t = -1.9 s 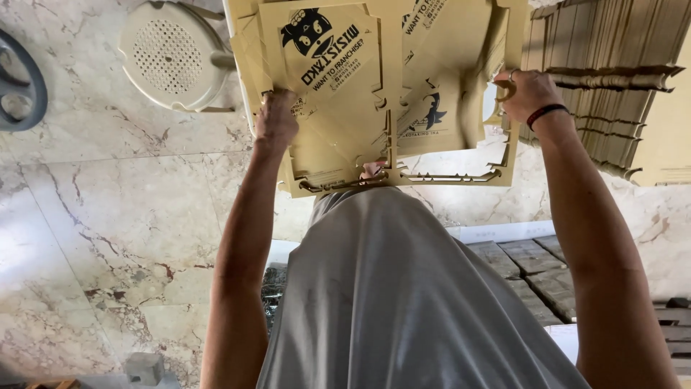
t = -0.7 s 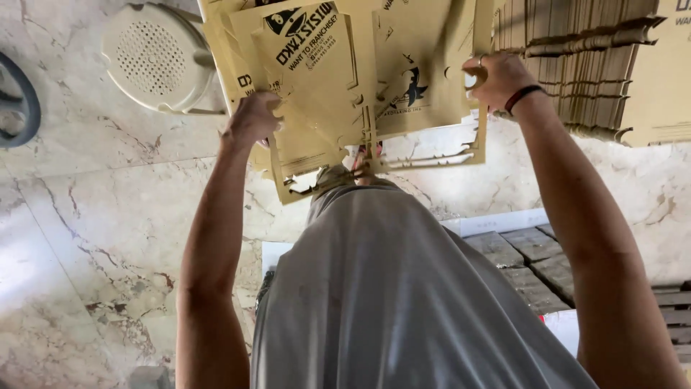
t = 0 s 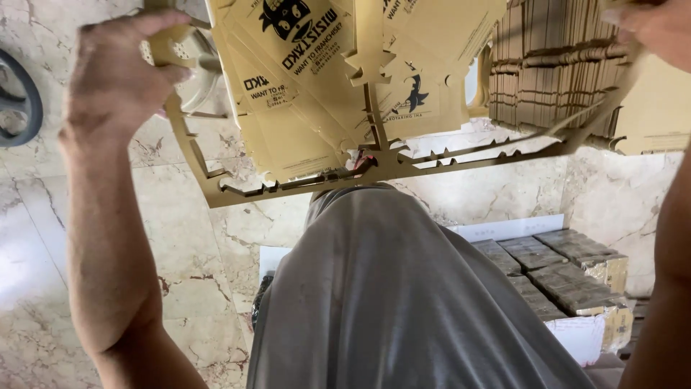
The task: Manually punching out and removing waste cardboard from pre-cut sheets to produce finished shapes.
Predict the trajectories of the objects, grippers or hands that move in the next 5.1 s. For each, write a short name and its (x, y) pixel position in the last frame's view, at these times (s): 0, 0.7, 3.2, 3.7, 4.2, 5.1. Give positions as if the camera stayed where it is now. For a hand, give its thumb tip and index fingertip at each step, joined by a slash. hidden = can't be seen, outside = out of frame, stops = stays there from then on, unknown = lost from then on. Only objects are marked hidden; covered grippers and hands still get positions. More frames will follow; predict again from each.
cardboard waste frame with two windows: (369, 38) (341, 36) (346, 52) (344, 43) (347, 63) (341, 54)
left hand: (188, 76)/(192, 19) (233, 69)/(247, 59) (348, 153)/(363, 136) (342, 147)/(360, 124) (352, 154)/(363, 129) (240, 106)/(245, 65)
right hand: (604, 19)/(615, 24) (459, 56)/(447, 36) unknown

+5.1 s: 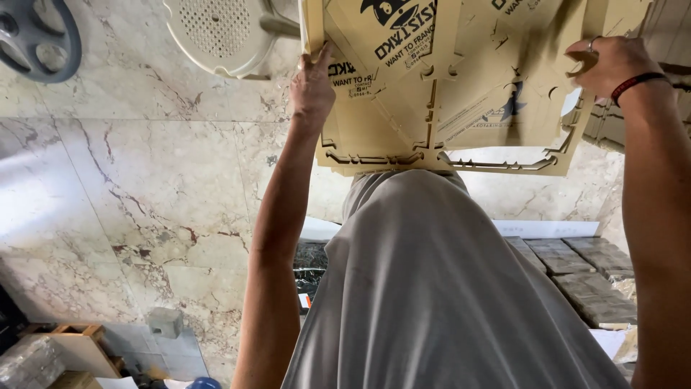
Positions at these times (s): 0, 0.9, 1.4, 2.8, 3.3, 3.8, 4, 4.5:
cardboard waste frame with two windows: (443, 43) (442, 39) (443, 40) (452, 38) (452, 30) (447, 39) stops
left hand: (314, 85)/(327, 39) (317, 76)/(327, 53) (313, 83)/(331, 55) (335, 68)/(338, 38) (340, 82)/(352, 38) (323, 55)/(334, 41) (317, 65)/(334, 45) (314, 45)/(328, 34)
right hand: (577, 80)/(569, 56) (580, 89)/(572, 51) (580, 90)/(570, 48) (594, 79)/(581, 47) (594, 78)/(566, 54) (580, 78)/(561, 54) (582, 78)/(563, 53) (564, 83)/(560, 55)

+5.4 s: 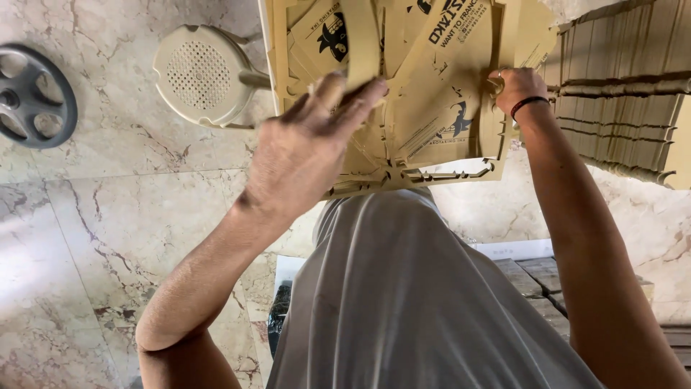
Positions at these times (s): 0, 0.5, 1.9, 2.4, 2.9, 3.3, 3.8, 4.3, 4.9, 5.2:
cardboard waste frame with two windows: (391, 70) (393, 67) (400, 68) (398, 69) (390, 67) (391, 58) (390, 59) (408, 44) (401, 27) (395, 38)
left hand: (341, 100)/(375, 78) (290, 92)/(296, 57) (288, 85)/(296, 69) (279, 90)/(288, 66) (282, 91)/(290, 71) (272, 93)/(291, 71) (279, 98)/(288, 82) (270, 86)/(283, 65) (283, 74)/(298, 53) (285, 66)/(296, 52)
right hand: (504, 97)/(490, 78) (500, 99)/(490, 79) (506, 98)/(495, 77) (510, 94)/(497, 71) (502, 91)/(492, 68) (512, 79)/(504, 47) (526, 75)/(501, 58) (584, 32)/(595, 25) (538, 33)/(529, 13) (511, 59)/(499, 35)

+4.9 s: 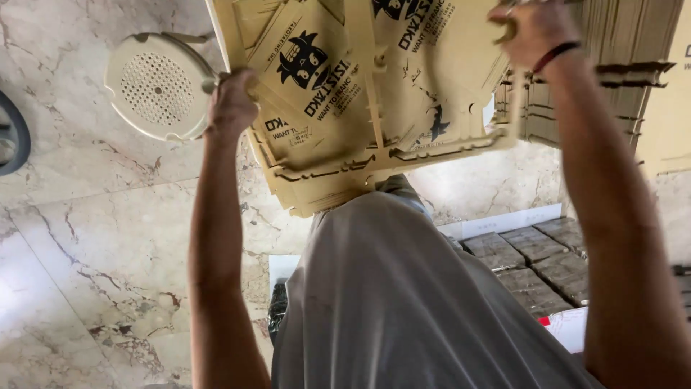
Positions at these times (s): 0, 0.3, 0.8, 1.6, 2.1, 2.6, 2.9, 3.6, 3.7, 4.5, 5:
cardboard waste frame with two windows: (365, 49) (367, 35) (363, 10) outside outside outside outside outside outside outside outside
bunch of printed cardboard box blanks: (348, 99) (348, 99) (348, 99) (348, 99) (348, 99) (348, 99) (348, 99) (348, 99) (348, 99) (336, 110) (337, 125)
bunch of printed cardboard box blanks: (445, 27) (445, 27) (445, 27) (445, 27) (445, 27) (445, 27) (445, 27) (438, 31) (443, 41) (482, 69) (489, 69)
left hand: (247, 106)/(261, 81) (248, 94)/(258, 77) (225, 92)/(236, 70) outside outside outside outside outside outside (309, 40)/(257, 9) (312, 109)/(293, 40)
right hand: (504, 47)/(494, 25) (480, 68)/(466, 43) (520, 30)/(501, 7) outside outside outside outside outside (439, 6)/outside (534, 32)/(539, 10) (544, 55)/outside

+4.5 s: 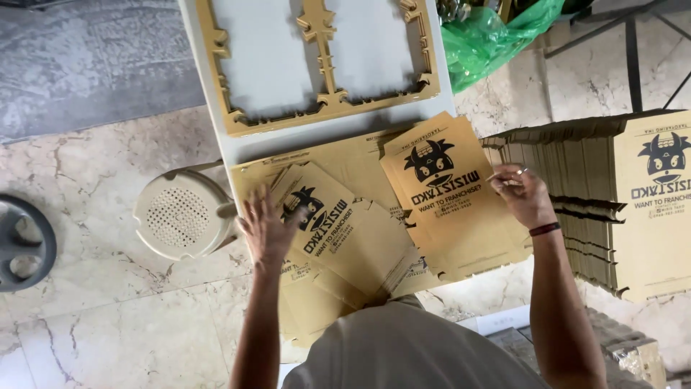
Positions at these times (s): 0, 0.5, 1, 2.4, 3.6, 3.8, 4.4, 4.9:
bunch of printed cardboard box blanks: (333, 243) (334, 255) (311, 263) (300, 273) (356, 264) (451, 252) (654, 216) (637, 210)
bunch of printed cardboard box blanks: (459, 203) (456, 232) (312, 266) hidden hidden hidden hidden hidden
left hand: (306, 205)/(265, 181) (311, 250)/(294, 198) (282, 290)/(250, 281) (256, 238)/(247, 221) (286, 272)/(268, 250) (396, 239)/(383, 212) (664, 137)/(666, 115) (599, 119)/(606, 119)
right hand: (495, 184)/(496, 167) (498, 229)/(528, 183) (350, 255)/(358, 228) (348, 318)/(349, 319) (419, 288)/(421, 275) (521, 303)/(514, 292) (689, 292)/(663, 309) outside

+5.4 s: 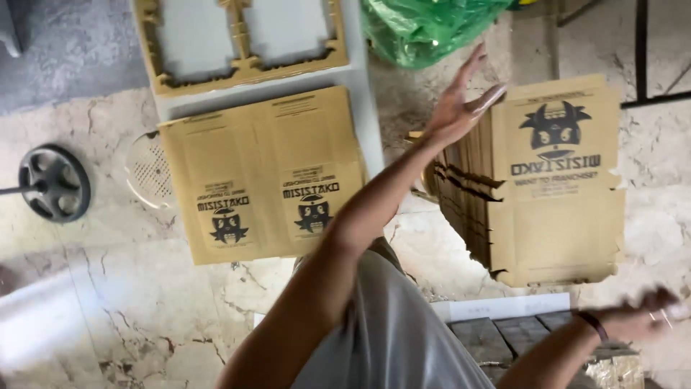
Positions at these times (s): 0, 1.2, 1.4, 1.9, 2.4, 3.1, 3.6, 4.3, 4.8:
bunch of printed pre-cut cardboard sheets: (268, 175) (257, 183) (248, 187) (253, 185) (269, 176) (261, 179) (255, 186) (253, 197) (266, 190)
left hand: (503, 86)/(480, 40) (177, 225)/(169, 211) (185, 245)/(177, 227) (231, 271)/(228, 260) (197, 247)/(198, 244) (194, 248)/(186, 236) (177, 254)/(173, 236) (291, 254)/(291, 222) (321, 251)/(342, 222)
right hand: (653, 301)/(671, 296) (361, 232)/(370, 234) (356, 235)/(365, 235) (351, 228)/(369, 223) (349, 227)/(354, 235) (338, 225)/(354, 220) (334, 244)/(340, 243) (333, 263)/(338, 266) (336, 259)/(340, 264)

